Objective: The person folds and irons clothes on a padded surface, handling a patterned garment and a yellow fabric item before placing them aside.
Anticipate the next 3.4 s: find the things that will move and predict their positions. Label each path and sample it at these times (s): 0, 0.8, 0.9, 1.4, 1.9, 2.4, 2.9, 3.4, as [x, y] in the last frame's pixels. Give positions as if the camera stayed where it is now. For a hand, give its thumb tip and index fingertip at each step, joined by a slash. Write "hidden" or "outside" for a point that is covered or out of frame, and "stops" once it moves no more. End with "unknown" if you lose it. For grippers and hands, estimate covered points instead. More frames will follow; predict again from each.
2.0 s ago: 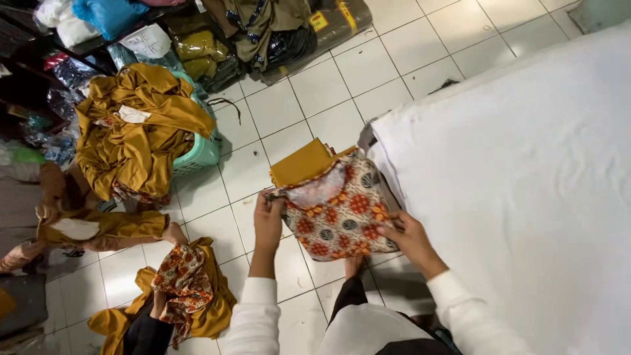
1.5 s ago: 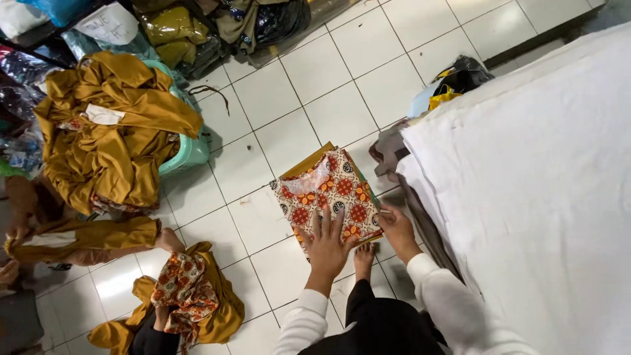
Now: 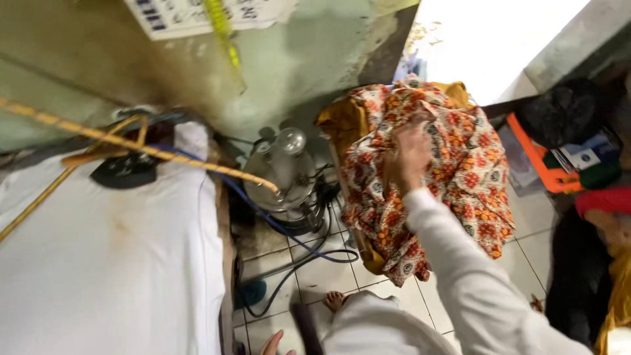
long-sleeved red and orange patterned shirt: [419, 163] [245, 261] [224, 278] outside outside outside outside outside
left hand: [293, 345]/[283, 331] [270, 289]/[270, 277] [242, 304]/[218, 278] outside outside outside outside outside
right hand: [392, 149]/[402, 128] [302, 207]/[283, 196] [283, 220]/[271, 183] [122, 333]/[110, 323] [194, 315]/[188, 309] [164, 315]/[174, 302] [56, 350]/[50, 349] [39, 316]/[28, 326]

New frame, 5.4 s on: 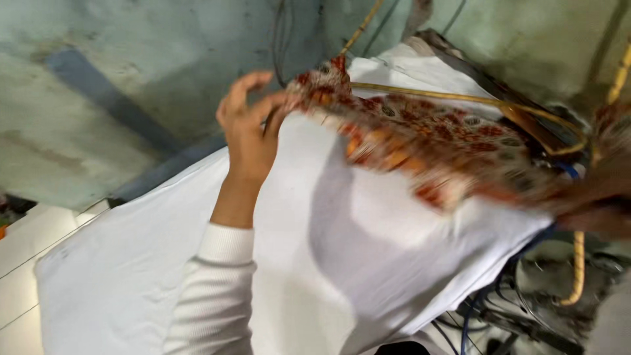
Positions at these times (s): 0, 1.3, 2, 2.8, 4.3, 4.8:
long-sleeved red and orange patterned shirt: [424, 143] [304, 248] [308, 260] [317, 246] stops
left hand: [288, 105]/[295, 96] [299, 289]/[277, 271] outside [211, 329]/[200, 312] [216, 311]/[209, 303] [244, 329]/[226, 335]

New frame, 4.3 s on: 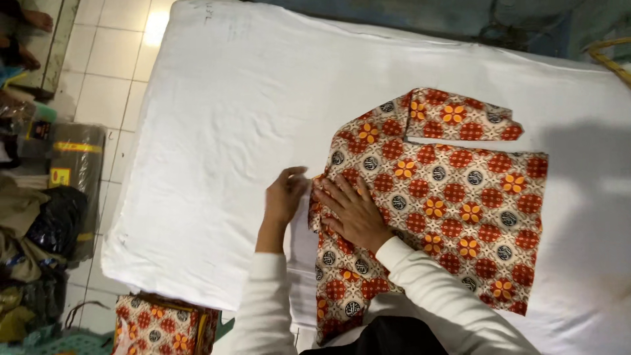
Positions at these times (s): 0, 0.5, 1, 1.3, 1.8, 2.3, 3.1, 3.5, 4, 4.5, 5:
long-sleeved red and orange patterned shirt: [429, 212] [433, 215] [432, 215] [423, 211] [441, 209] [443, 215] [447, 219] [444, 216] [442, 217] [448, 229] [448, 229]
left hand: [307, 186]/[305, 173] [321, 224]/[301, 213] [358, 187]/[353, 168] [395, 181]/[378, 147] [390, 169]/[378, 137] [401, 175]/[384, 140] [413, 231]/[388, 191] [407, 227]/[384, 191] [403, 226]/[378, 192] [397, 228]/[377, 193] [390, 226]/[370, 192]
right hand: [321, 219]/[316, 190] [323, 222]/[319, 189] [435, 138]/[430, 135] [449, 100]/[452, 89] [561, 127]/[563, 118] [546, 158]/[556, 157] [547, 247]/[537, 249] [532, 245]/[530, 250] [530, 251]/[531, 246] [505, 246]/[524, 223] outside

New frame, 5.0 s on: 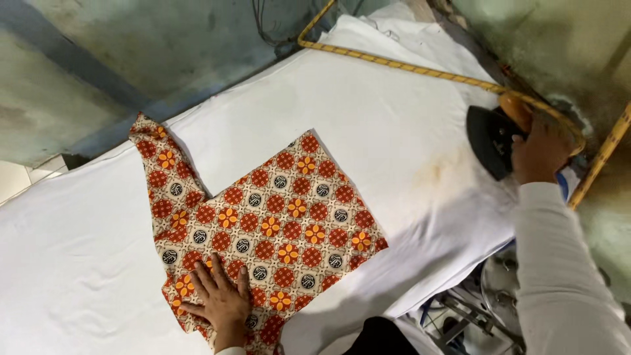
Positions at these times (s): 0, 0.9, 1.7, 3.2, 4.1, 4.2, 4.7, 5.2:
black steam iron with wooden handle: [503, 138] [469, 151] [316, 145] [363, 202] [185, 288] [192, 298] [245, 284] [390, 213]
right hand: [515, 138]/[536, 118] [474, 152]/[481, 150] [322, 137]/[319, 132] [373, 204]/[369, 196] [175, 297]/[179, 280] [180, 307]/[188, 292] [246, 294]/[242, 281] [402, 218]/[399, 205]

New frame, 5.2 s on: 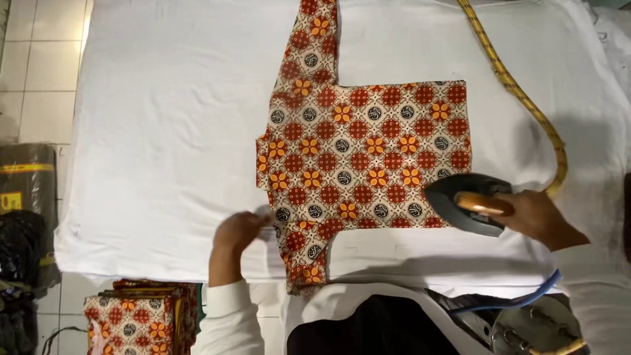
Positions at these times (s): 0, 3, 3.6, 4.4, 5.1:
long-sleeved red and orange patterned shirt: [365, 158] hidden [372, 139] [365, 144] [367, 139]
black steam iron with wooden handle: [471, 204] [562, 192] stops
right hand: [488, 213]/[489, 201] [589, 183]/[601, 173] [456, 173]/[455, 171] [457, 190]/[473, 175] [351, 172]/[357, 169]

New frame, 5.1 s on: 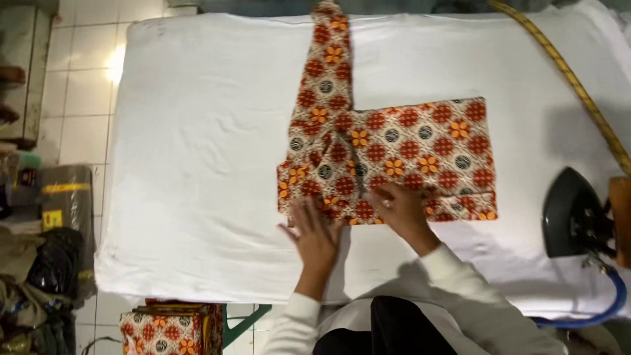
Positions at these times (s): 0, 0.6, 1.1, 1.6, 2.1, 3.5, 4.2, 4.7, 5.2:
long-sleeved red and orange patterned shirt: [386, 166] [376, 168] [371, 167] [387, 168] [381, 166] [388, 167] [388, 167] [388, 167] [394, 175]
left hand: [341, 219]/[311, 196] [348, 216]/[325, 189] [343, 214]/[322, 189] [303, 209]/[300, 202] [350, 187]/[344, 170] [385, 222]/[363, 186] [387, 225]/[365, 187] [380, 192]/[363, 160] [301, 143]/[295, 139]
right hand: [371, 198]/[378, 194] [380, 30]/[391, 20] [349, 67]/[359, 59] [466, 162]/[465, 139] [466, 170]/[459, 184] [392, 157]/[388, 149] [386, 138]/[391, 146] [419, 182]/[434, 153] [470, 116]/[453, 99]

